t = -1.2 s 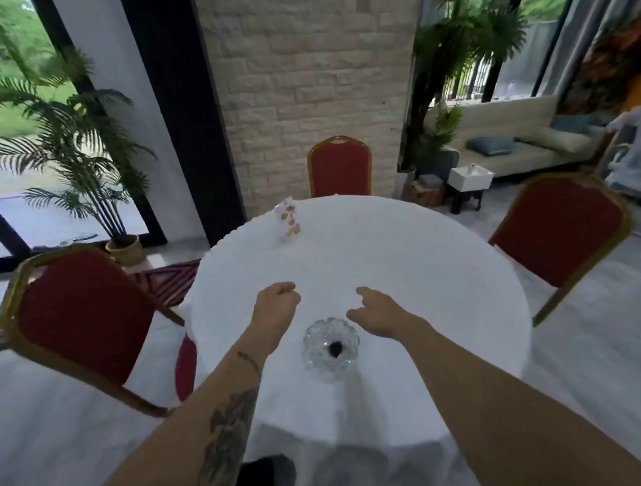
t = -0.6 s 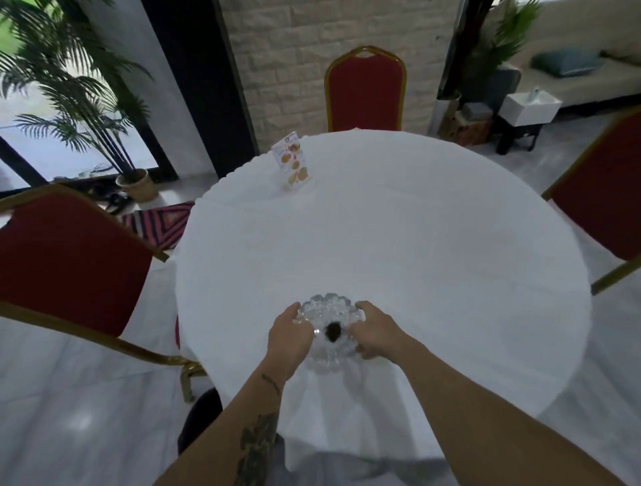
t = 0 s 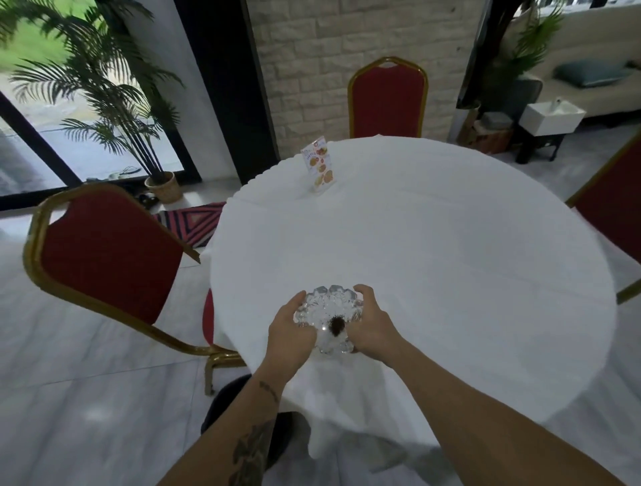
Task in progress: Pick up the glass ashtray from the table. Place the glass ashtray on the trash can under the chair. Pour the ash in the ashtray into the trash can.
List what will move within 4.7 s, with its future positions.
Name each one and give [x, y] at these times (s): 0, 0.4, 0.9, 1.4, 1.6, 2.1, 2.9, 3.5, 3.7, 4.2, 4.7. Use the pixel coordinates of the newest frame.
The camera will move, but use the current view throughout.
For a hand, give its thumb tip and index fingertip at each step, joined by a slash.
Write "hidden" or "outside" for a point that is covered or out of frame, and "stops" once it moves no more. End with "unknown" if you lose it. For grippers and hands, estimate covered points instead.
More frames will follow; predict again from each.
glass ashtray: [330, 318] [220, 369] [126, 449] [180, 423] [201, 413] [226, 411] [228, 420] [222, 421] [218, 424] [213, 425] [185, 423]
left hand: [305, 331]/[306, 294] [202, 382]/[213, 334] [114, 443]/[125, 409] [170, 419]/[173, 397] [189, 411]/[195, 390] [214, 407]/[213, 400] [218, 425]/[226, 405] [210, 423]/[218, 405] [206, 425]/[217, 406] [205, 421]/[213, 410] [175, 409]/[181, 393]
right hand: [353, 327]/[351, 292] [244, 368]/[246, 327] [169, 431]/[166, 398] [205, 416]/[207, 387] [215, 406]/[216, 385] [245, 403]/[236, 390] [248, 420]/[237, 403] [245, 421]/[233, 407] [242, 421]/[232, 407] [238, 418]/[227, 405] [214, 411]/[206, 387]

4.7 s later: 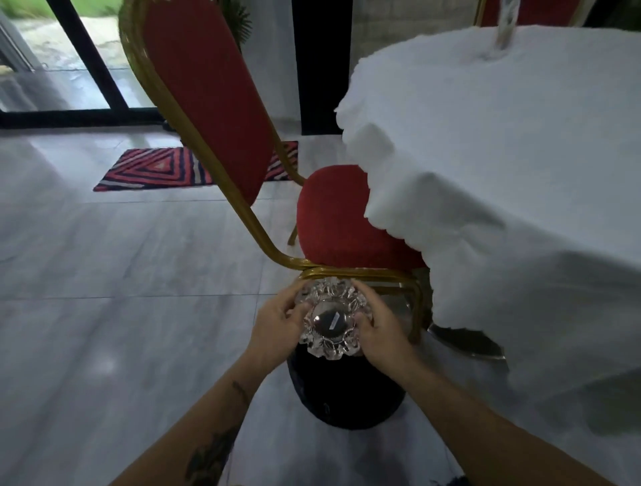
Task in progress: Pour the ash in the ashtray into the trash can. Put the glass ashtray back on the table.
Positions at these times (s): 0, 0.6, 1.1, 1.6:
glass ashtray: [332, 318] [346, 97] [620, 10] outside
left hand: [307, 300]/[316, 280] [261, 45]/outside outside outside
right hand: [360, 314]/[351, 277] [435, 72]/[409, 19] outside outside

